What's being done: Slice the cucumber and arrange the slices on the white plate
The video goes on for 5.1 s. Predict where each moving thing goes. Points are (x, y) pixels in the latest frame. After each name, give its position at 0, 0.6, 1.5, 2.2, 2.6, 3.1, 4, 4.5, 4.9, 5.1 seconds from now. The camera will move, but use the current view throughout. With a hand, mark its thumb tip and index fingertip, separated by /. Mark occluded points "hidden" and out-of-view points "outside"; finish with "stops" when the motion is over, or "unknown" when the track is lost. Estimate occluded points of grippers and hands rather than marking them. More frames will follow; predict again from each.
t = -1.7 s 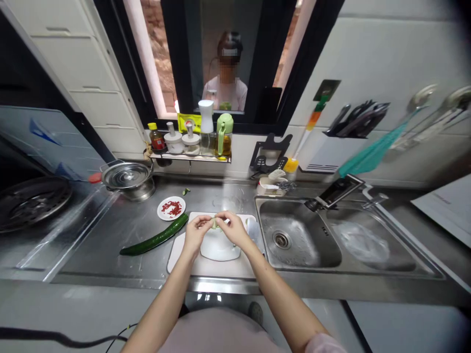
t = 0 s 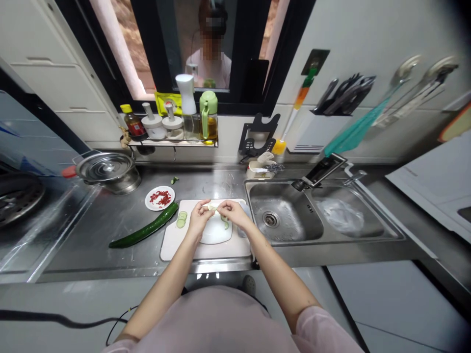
thin cucumber slice: (213, 208) (221, 217) (223, 216) (226, 218) stops
left hand: (216, 209)/(210, 202) (219, 221)/(217, 218) (219, 221)/(219, 219) stops
right hand: (217, 209)/(219, 210) (226, 217)/(225, 217) (227, 219)/(227, 216) (232, 217)/(233, 217) (228, 225)/(228, 225) (227, 225)/(227, 225) (229, 225)/(229, 222) (228, 225)/(228, 221) (227, 228)/(227, 229) (227, 228)/(227, 228)

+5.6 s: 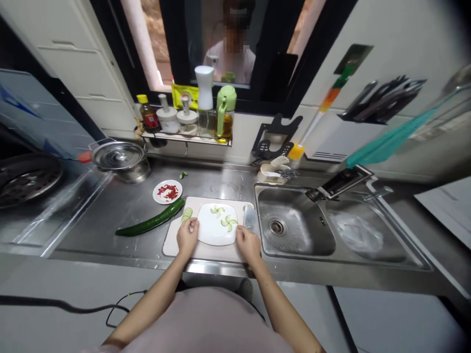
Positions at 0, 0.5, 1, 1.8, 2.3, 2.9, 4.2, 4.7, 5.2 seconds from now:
thin cucumber slice: hidden (184, 219) (184, 220) (205, 220) (209, 215) (211, 223) (213, 231) stops
left hand: (196, 222)/(197, 220) (184, 222)/(180, 220) (184, 222)/(182, 220) (203, 217)/(199, 213) (208, 218)/(205, 206) (211, 220)/(208, 207) (208, 231)/(214, 224) stops
right hand: (239, 230)/(237, 227) (231, 229)/(229, 227) (230, 232)/(228, 230) (209, 218)/(209, 220) (213, 220)/(210, 220) (214, 222)/(213, 227) (216, 235)/(216, 236) stops

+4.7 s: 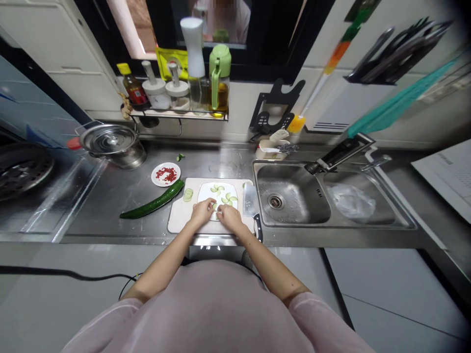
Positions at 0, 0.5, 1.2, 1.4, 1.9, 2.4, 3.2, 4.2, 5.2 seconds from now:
thin cucumber slice: hidden hidden hidden hidden (188, 196) (188, 196) (187, 195) (202, 192) (210, 186)
left hand: (211, 208)/(216, 203) (211, 210)/(215, 203) (212, 210)/(215, 204) (213, 210)/(216, 204) (208, 204)/(212, 201) (190, 203)/(186, 196) (189, 197)/(188, 197) (203, 183)/(205, 186) (211, 188)/(207, 178)
right hand: (218, 212)/(219, 211) (218, 213)/(218, 213) (219, 214)/(218, 215) (219, 214)/(219, 215) (221, 214)/(220, 215) (221, 211)/(218, 209) (224, 210)/(220, 212) (213, 185)/(212, 187) (216, 189)/(216, 192)

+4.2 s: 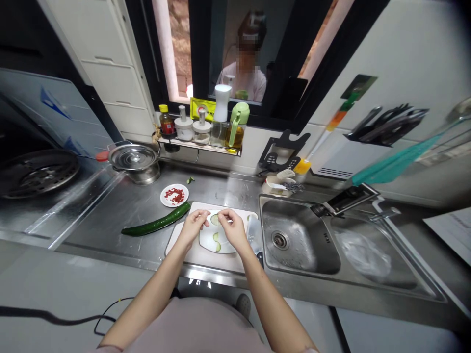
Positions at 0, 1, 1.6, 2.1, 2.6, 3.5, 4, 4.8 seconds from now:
thin cucumber slice: (208, 220) (216, 214) (217, 235) (215, 239) (215, 239) (218, 241) stops
left hand: (211, 211)/(211, 213) (217, 217)/(214, 206) (214, 235)/(212, 234) (211, 241)/(212, 241) (211, 240)/(211, 239) (215, 239)/(215, 238) (213, 240)/(215, 238) (216, 237)/(215, 238)
right hand: (219, 214)/(218, 216) (221, 219)/(222, 221) (222, 233)/(220, 234) (221, 238)/(219, 238) (220, 237)/(220, 238) (220, 249)/(219, 251) (219, 250)/(219, 251) (225, 244)/(223, 244)

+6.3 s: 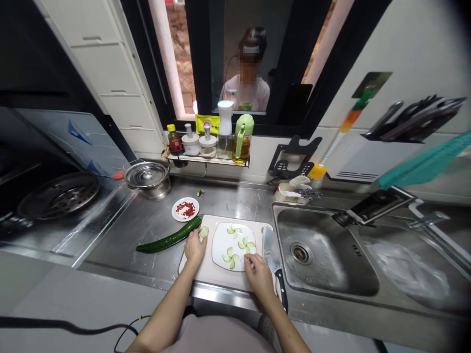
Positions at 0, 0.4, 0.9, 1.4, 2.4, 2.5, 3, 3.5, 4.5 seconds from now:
thin cucumber slice: (202, 233) (202, 234) (229, 233) (230, 235) (226, 229) (225, 229) (222, 236) stops
left hand: (204, 237)/(201, 231) (207, 232)/(205, 231) (228, 230)/(224, 223) (229, 224)/(227, 220) (225, 230)/(223, 220) (223, 231)/(221, 222) (220, 237)/(218, 232) (215, 236)/(221, 232) (217, 238)/(221, 235)
right hand: (247, 258)/(243, 257) (246, 257)/(242, 256) (234, 229)/(232, 226) (233, 229)/(231, 232) (228, 233)/(227, 235) (227, 234)/(226, 236) (224, 241)/(222, 243) (224, 240)/(222, 240) (223, 246)/(223, 244)

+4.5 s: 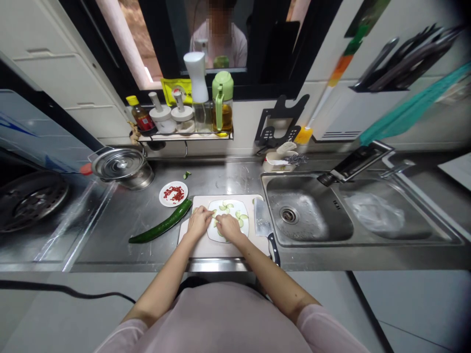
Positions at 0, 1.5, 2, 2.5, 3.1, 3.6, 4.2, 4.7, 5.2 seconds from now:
thin cucumber slice: hidden (197, 213) (198, 215) (222, 208) (223, 207) (222, 206) (220, 205) (214, 213) (212, 216)
left hand: (211, 216)/(214, 213) (199, 215)/(195, 210) (199, 215)/(198, 211) (221, 208)/(219, 202) (220, 202)/(221, 200) (223, 205)/(217, 194) (222, 206)/(217, 197) (212, 212)/(208, 211) (206, 219)/(206, 218)
right hand: (218, 222)/(217, 221) (231, 226)/(228, 228) (232, 226)/(228, 228) (230, 205)/(228, 201) (228, 205)/(226, 206) (228, 207)/(227, 209) (227, 208)/(228, 211) (221, 211)/(220, 211) (217, 216)/(217, 216)

